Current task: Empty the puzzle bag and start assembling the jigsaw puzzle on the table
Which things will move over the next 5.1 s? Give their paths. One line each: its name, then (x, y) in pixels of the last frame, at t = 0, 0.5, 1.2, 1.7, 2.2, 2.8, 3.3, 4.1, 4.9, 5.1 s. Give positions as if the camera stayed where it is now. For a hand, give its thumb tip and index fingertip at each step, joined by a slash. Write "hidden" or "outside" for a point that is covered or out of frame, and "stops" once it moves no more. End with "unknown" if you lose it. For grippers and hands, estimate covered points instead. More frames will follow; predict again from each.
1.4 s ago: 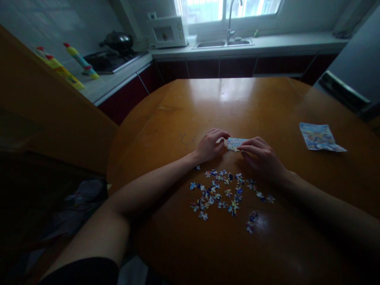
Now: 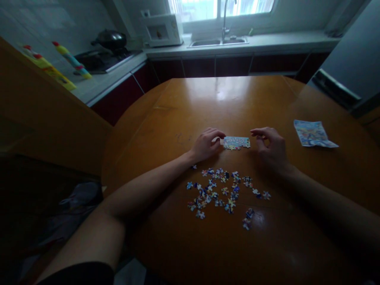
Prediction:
left hand: (219, 139)/(225, 139) (220, 140)/(225, 140) (215, 137)/(222, 134) (212, 134)/(217, 131) stops
right hand: (257, 136)/(250, 133) (255, 138)/(248, 136) (255, 139)/(248, 136) (255, 139)/(248, 136) (255, 139)/(248, 137) (255, 139)/(248, 137) (255, 139)/(248, 137) (256, 140)/(251, 141) (250, 166)/(247, 172) (255, 164)/(253, 169)

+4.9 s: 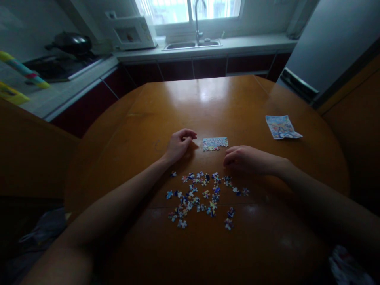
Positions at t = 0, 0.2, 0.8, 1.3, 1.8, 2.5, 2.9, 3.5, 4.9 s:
right hand: (229, 166)/(227, 172) (234, 163)/(233, 169) (238, 159)/(237, 162) (233, 162)/(232, 166) (230, 160)/(228, 163) (221, 161)/(218, 164) (217, 163)/(219, 168) (218, 164)/(227, 172) (216, 165)/(217, 169)

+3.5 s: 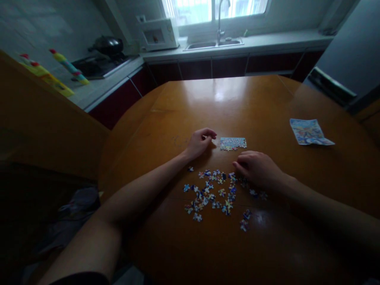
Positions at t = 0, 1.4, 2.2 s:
right hand: (234, 164)/(243, 172) (233, 164)/(234, 168) (226, 174)/(223, 177)

